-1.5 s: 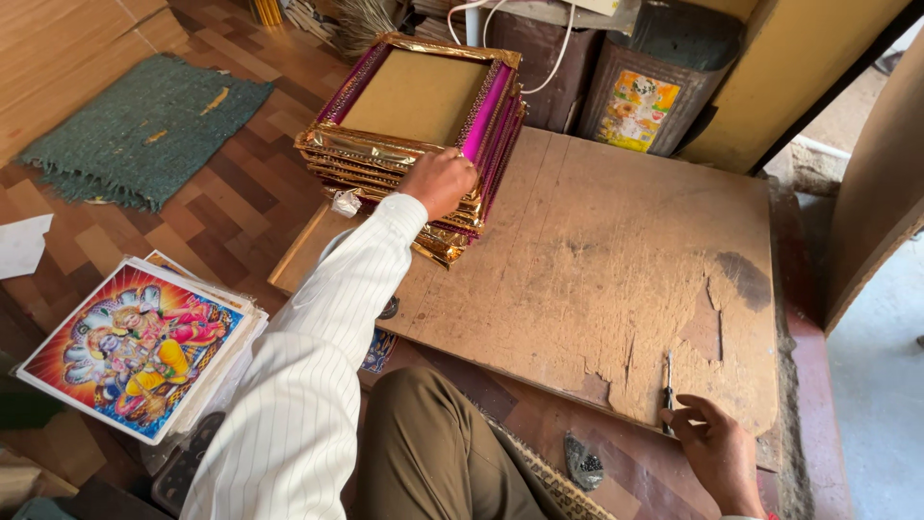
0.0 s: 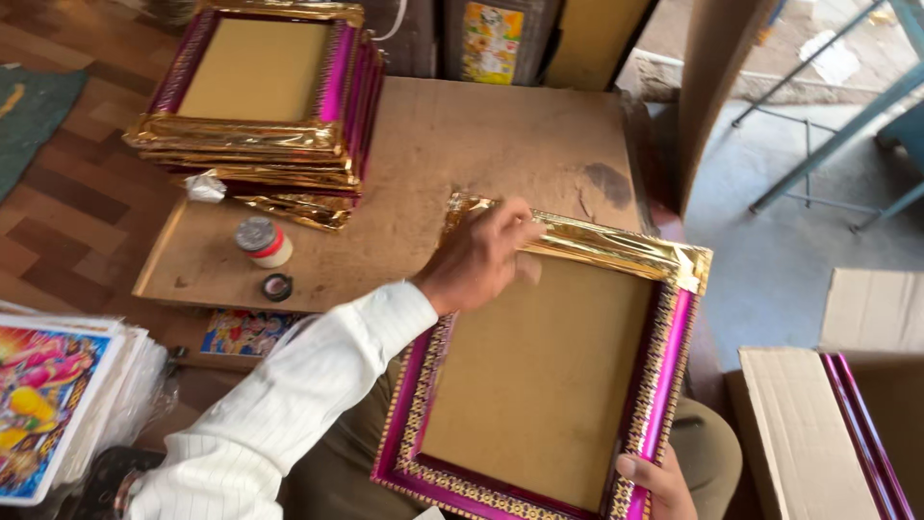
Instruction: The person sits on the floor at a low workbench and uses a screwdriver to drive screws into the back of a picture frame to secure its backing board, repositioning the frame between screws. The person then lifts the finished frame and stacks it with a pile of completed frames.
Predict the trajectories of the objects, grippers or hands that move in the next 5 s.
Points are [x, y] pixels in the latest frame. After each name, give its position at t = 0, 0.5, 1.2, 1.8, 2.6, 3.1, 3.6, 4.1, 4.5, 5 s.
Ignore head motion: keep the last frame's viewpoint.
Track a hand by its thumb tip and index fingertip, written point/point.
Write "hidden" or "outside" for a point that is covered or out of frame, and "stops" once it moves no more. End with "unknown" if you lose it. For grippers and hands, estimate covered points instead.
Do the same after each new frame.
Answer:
magenta picture frame with gold trim: [537, 376] [508, 393] [493, 397] [507, 272] [486, 285] [486, 285] [463, 279] [453, 276] [463, 270] [465, 270]
gold foil wrapper: [592, 243] [545, 265] [528, 258] [369, 124] [613, 334] outside hidden hidden hidden hidden
small black screwdriver: hidden hidden hidden hidden hidden [560, 312] [560, 312] [568, 295] [575, 335] [586, 389]
left hand: [524, 267]/[531, 236] [474, 241]/[478, 242] [435, 241]/[437, 249] [318, 64]/[322, 64] [616, 353]/[632, 352] [653, 429]/[663, 404] [376, 289]/[363, 270] [472, 388]/[491, 345] [497, 381]/[512, 355] [496, 369]/[512, 353]
right hand: [623, 457]/[615, 415] [597, 463]/[591, 434] [583, 454]/[584, 434] [572, 306]/[563, 304] [622, 358]/[627, 318] outside unknown

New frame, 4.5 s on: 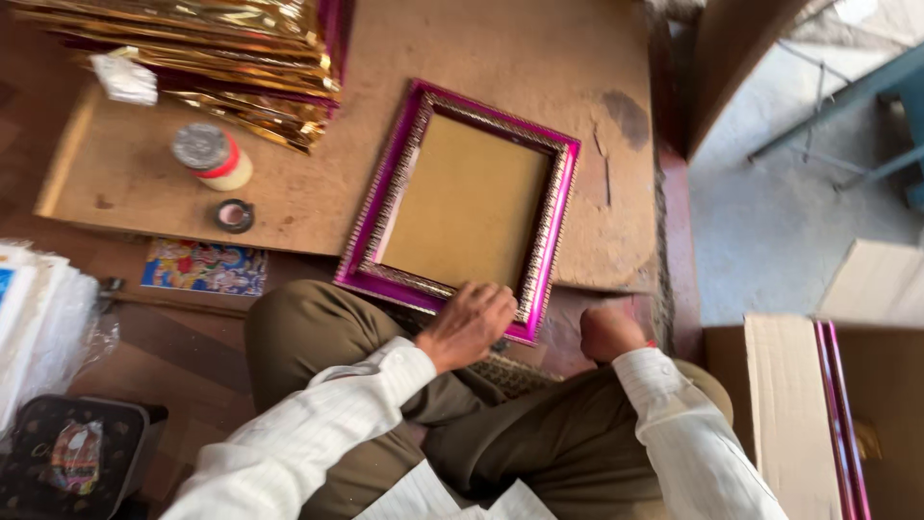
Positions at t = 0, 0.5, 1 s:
small black screwdriver: [573, 282] [578, 337] hidden
left hand: [489, 327]/[508, 301] [490, 315]/[508, 299] [513, 307]/[530, 281]
right hand: [587, 338]/[587, 330] [567, 279]/[559, 292] [601, 244]/[560, 258]

